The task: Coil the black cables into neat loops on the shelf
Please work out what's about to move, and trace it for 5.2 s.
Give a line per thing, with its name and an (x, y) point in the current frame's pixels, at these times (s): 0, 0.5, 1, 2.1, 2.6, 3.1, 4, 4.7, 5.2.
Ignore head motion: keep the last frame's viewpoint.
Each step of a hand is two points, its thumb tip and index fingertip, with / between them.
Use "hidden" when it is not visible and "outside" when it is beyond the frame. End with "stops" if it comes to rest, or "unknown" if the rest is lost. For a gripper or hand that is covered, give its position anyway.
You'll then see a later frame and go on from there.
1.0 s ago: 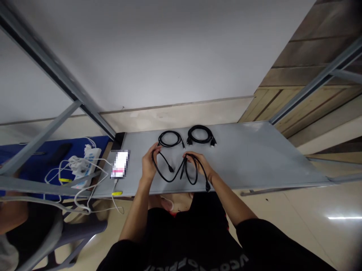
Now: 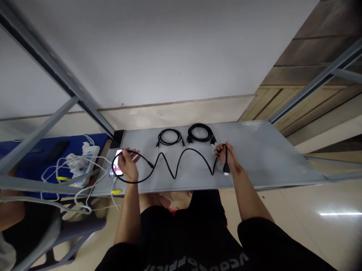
black cable: (173, 164) (173, 165) (171, 164) (163, 170) (174, 162) (173, 163) (184, 165) (177, 164) (175, 164)
left hand: (123, 147)/(129, 149) (146, 144)/(153, 154) (162, 147)/(175, 154) (173, 164)/(171, 151) (157, 161)/(159, 163) (162, 162)/(162, 161) (174, 160)/(171, 168) unknown
right hand: (225, 140)/(222, 149) (210, 141)/(212, 151) (194, 145)/(197, 157) (172, 169)/(173, 167) (203, 151)/(202, 152) (184, 160)/(184, 161) (187, 155)/(185, 150) (186, 154)/(185, 156) (181, 153)/(179, 153)

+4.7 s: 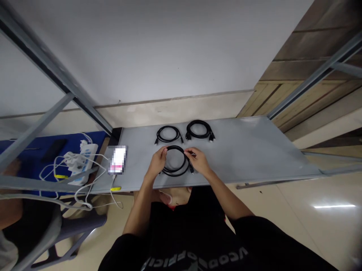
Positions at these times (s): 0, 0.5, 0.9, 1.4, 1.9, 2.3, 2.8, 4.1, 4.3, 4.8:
black cable: (175, 161) (173, 160) (177, 156) (176, 161) (177, 159) (180, 155) (179, 157) (172, 156) (173, 157) (168, 139)

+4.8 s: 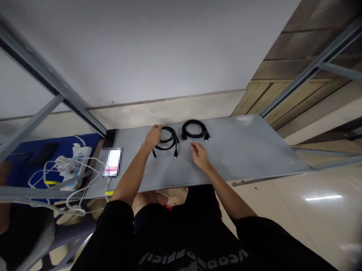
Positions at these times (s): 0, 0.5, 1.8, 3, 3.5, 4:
black cable: (194, 129) (194, 129) (195, 126) (163, 165) (162, 169) (170, 167)
left hand: (156, 134)/(164, 127) (160, 128)/(164, 125) (157, 161)/(160, 160) (161, 153)/(159, 154) (165, 154)/(163, 153) (168, 156)/(168, 156)
right hand: (189, 146)/(187, 144) (187, 149)/(184, 150) (203, 118)/(202, 118) (181, 149)/(179, 145) (172, 158)/(169, 156) (176, 154)/(173, 153)

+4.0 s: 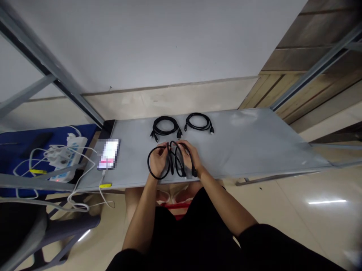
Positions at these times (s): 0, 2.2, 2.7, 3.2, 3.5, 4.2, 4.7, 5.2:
black cable: (171, 160) (176, 136) (168, 136) (170, 142) (168, 142) (168, 147) (175, 138) (173, 134)
left hand: (169, 147)/(169, 147) (147, 120)/(146, 125) (129, 122)/(130, 126) (169, 127)/(166, 129) (174, 137)/(172, 133) (171, 140)/(171, 140) (168, 134)/(165, 132) (164, 134)/(163, 134)
right hand: (178, 145)/(175, 145) (199, 121)/(196, 120) (219, 116)/(213, 126) (185, 128)/(189, 131) (176, 139)/(180, 140) (183, 140)/(185, 146) (186, 132)/(189, 144) (192, 125)/(191, 131)

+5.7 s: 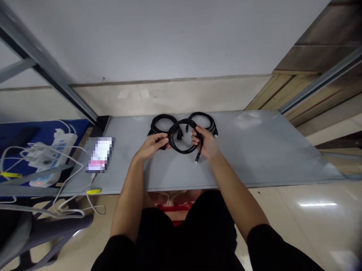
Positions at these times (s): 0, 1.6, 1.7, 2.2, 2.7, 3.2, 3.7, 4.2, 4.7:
black cable: (184, 136) (177, 139) (178, 141) (176, 141) (175, 140) (167, 124) stops
left hand: (172, 140)/(170, 142) (170, 133)/(169, 129) (171, 133)/(169, 129) (166, 134)/(167, 131) (166, 128)/(171, 125) (161, 116)/(162, 110) (161, 120)/(162, 114) (157, 110)/(158, 106) (138, 126)/(141, 125)
right hand: (193, 127)/(195, 128) (186, 126)/(186, 133) (186, 127)/(187, 137) (177, 133)/(179, 128) (189, 126)/(186, 124) (198, 122)/(191, 125) (195, 123)/(190, 126) (208, 120)/(211, 111) (204, 117)/(203, 113)

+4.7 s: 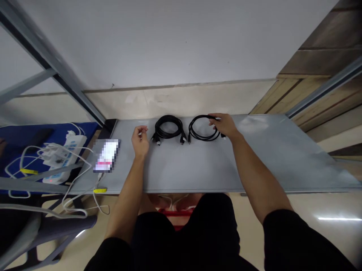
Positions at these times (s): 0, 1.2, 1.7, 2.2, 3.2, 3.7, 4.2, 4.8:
black cable: (205, 128) (170, 149) (169, 150) (169, 150) (168, 149) (174, 155) (167, 148) (173, 151)
left hand: (144, 128)/(146, 128) (172, 136)/(170, 136) (172, 137)/(171, 137) (174, 139)/(175, 135) (165, 132)/(164, 127) (177, 142)/(177, 131) (154, 130)/(158, 124) (170, 136)/(172, 137)
right hand: (207, 120)/(206, 117) (176, 135)/(176, 135) (175, 136)/(175, 136) (179, 134)/(174, 132) (182, 132)/(180, 130) (175, 139)/(169, 137) (182, 131)/(178, 133) (176, 137)/(171, 134)

